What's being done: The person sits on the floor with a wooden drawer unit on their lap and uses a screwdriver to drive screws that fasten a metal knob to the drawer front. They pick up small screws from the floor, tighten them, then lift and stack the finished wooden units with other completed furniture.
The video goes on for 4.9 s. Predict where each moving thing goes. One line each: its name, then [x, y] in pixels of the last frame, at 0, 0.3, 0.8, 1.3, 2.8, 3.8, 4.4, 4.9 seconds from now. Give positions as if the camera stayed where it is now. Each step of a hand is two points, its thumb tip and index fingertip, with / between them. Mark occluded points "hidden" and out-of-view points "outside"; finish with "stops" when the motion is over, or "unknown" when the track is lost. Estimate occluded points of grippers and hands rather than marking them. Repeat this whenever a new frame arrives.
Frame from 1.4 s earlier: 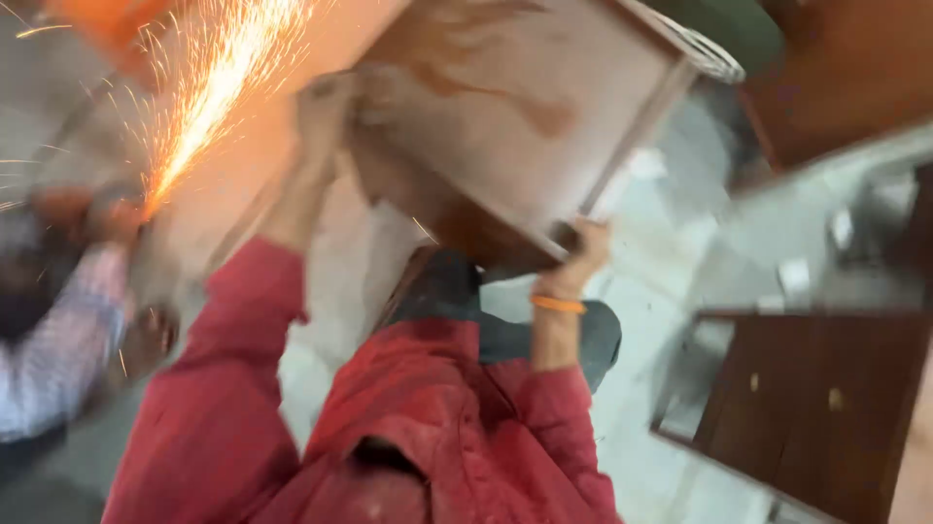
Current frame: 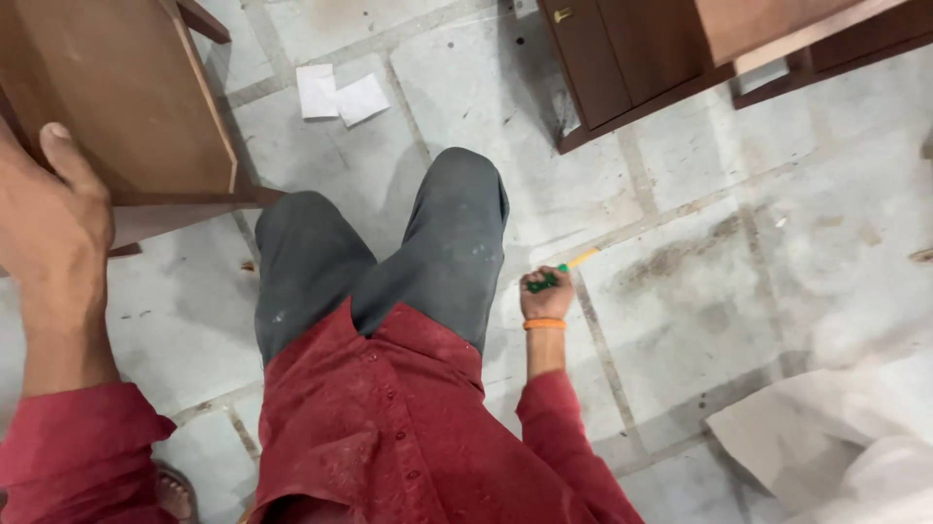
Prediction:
brown wooden bedside cabinet: [102, 102] outside stops
green and yellow screwdriver: [566, 268] [824, 212] outside outside [678, 110] [384, 182] [230, 207] [273, 166]
wooden drawer with brass knob: [659, 36] [659, 36] [659, 36] [611, 112] [404, 147] [309, 117] [267, 119] [274, 119]
left hand: [45, 138]/outside outside [461, 183]/[476, 160] [618, 120]/[597, 111] [266, 239]/[280, 250] [101, 213]/[136, 196] [176, 234]/[74, 154] [156, 213]/[85, 124]
right hand: [555, 267]/[553, 270] [793, 213]/[772, 210] [915, 164]/[913, 178] [870, 230]/[841, 256] [613, 197]/[615, 198] [394, 245]/[407, 216] [262, 241]/[275, 216] [287, 208]/[308, 180]

